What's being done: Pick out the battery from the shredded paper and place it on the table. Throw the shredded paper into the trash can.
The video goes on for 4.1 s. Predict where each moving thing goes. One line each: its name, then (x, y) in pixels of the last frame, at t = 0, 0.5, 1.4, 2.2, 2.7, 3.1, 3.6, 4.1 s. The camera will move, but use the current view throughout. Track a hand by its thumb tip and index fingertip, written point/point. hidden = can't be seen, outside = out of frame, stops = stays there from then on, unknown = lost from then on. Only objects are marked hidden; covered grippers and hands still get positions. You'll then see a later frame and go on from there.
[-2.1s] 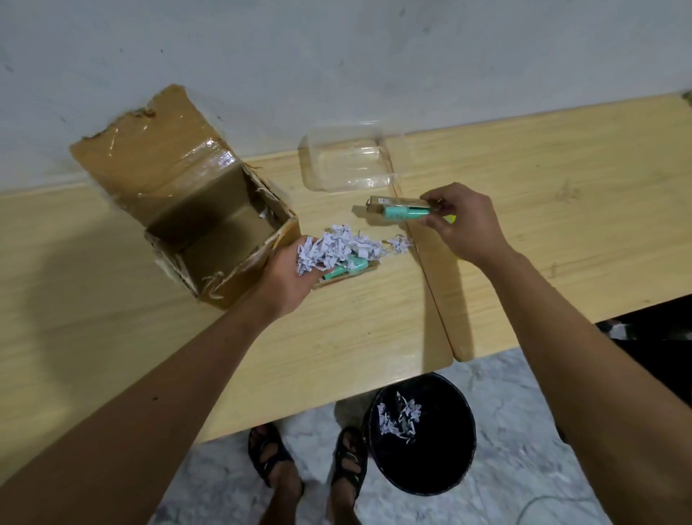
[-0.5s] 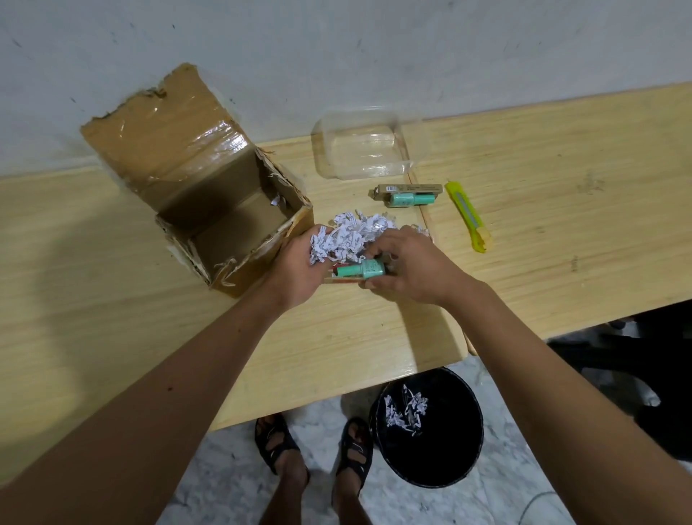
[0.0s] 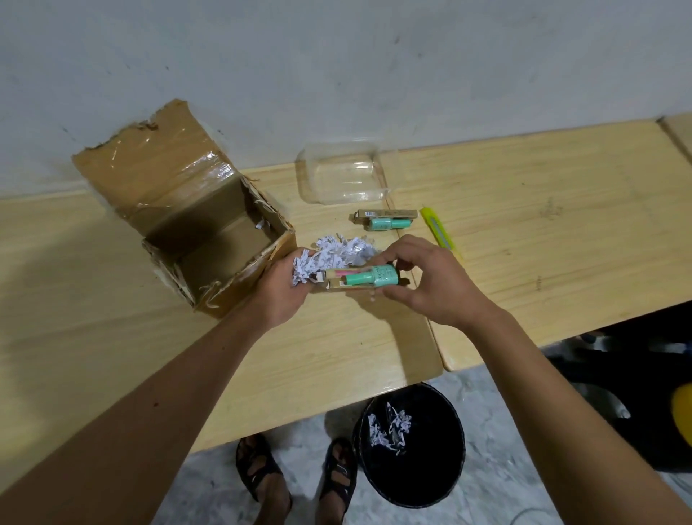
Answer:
green battery pack on cardboard backing: (365, 279) (400, 230) (393, 222) stops
clump of white shredded paper: (331, 257) (332, 260) (330, 260) (322, 281) (318, 278) (315, 276) (344, 294) (435, 324)
left hand: (311, 281)/(321, 259) (320, 276)/(329, 255) (318, 276)/(322, 256) (319, 320)/(311, 264) (316, 307)/(298, 255) (298, 296)/(298, 251) (327, 313)/(338, 281) (410, 341)/(438, 311)
right hand: (382, 293)/(378, 267) (412, 246)/(416, 222) (366, 274)/(374, 238) (345, 293)/(341, 251) (327, 310)/(325, 234) (333, 286)/(326, 255) (361, 303)/(360, 283) (448, 336)/(453, 316)

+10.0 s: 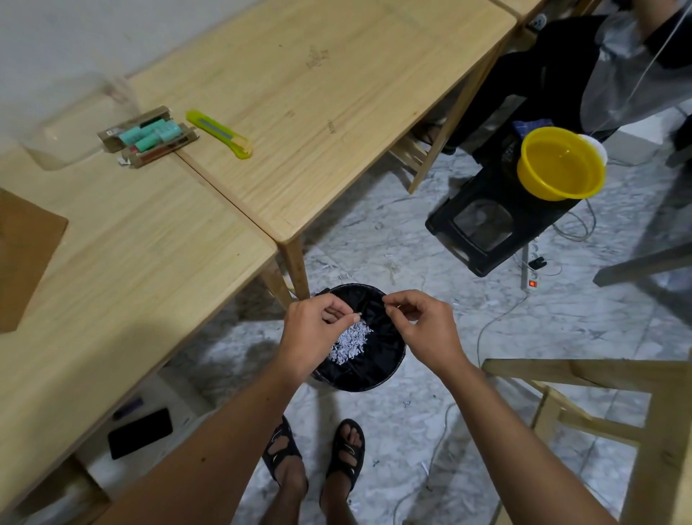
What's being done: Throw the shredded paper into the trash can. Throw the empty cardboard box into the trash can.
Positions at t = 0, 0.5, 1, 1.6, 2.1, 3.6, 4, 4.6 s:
brown cardboard box: (26, 251) (26, 251) (26, 251) (26, 251) (26, 251) (100, 235) (294, 207) (378, 299)
left hand: (358, 318)/(351, 317) (362, 324)/(348, 325) (342, 309)/(339, 306) (131, 267)/(123, 255) outside outside (193, 183)/(162, 163) (370, 288)/(343, 262)
right hand: (392, 310)/(385, 301) (389, 309)/(382, 301) (380, 306)/(374, 298) (194, 236)/(188, 228) outside outside (281, 156)/(295, 138) (422, 293)/(441, 272)

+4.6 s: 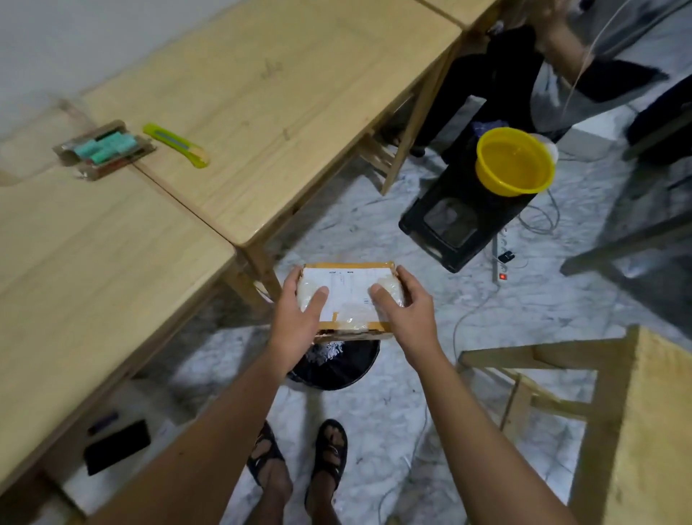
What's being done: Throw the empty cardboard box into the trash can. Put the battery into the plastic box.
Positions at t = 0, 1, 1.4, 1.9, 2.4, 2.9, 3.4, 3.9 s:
green battery pack on cardboard backing: (92, 144) (92, 144) (92, 144) (88, 159) (63, 149) outside (12, 132) (2, 128)
green battery pack on cardboard backing: (115, 155) (115, 155) (115, 155) (108, 174) (93, 169) (29, 125) (37, 152) (33, 135)
brown cardboard box: (349, 299) (321, 344) stops
left hand: (325, 285)/(300, 262) (130, 220)/(107, 194) (28, 230)/outside (32, 218)/(1, 198) (30, 217)/outside stops
right hand: (373, 287)/(394, 267) (201, 210)/(218, 176) (93, 187)/(89, 138) (115, 187)/(101, 149) (92, 182)/(77, 146) (32, 136)/(8, 103) (38, 140)/(14, 115) (72, 180)/(79, 150)

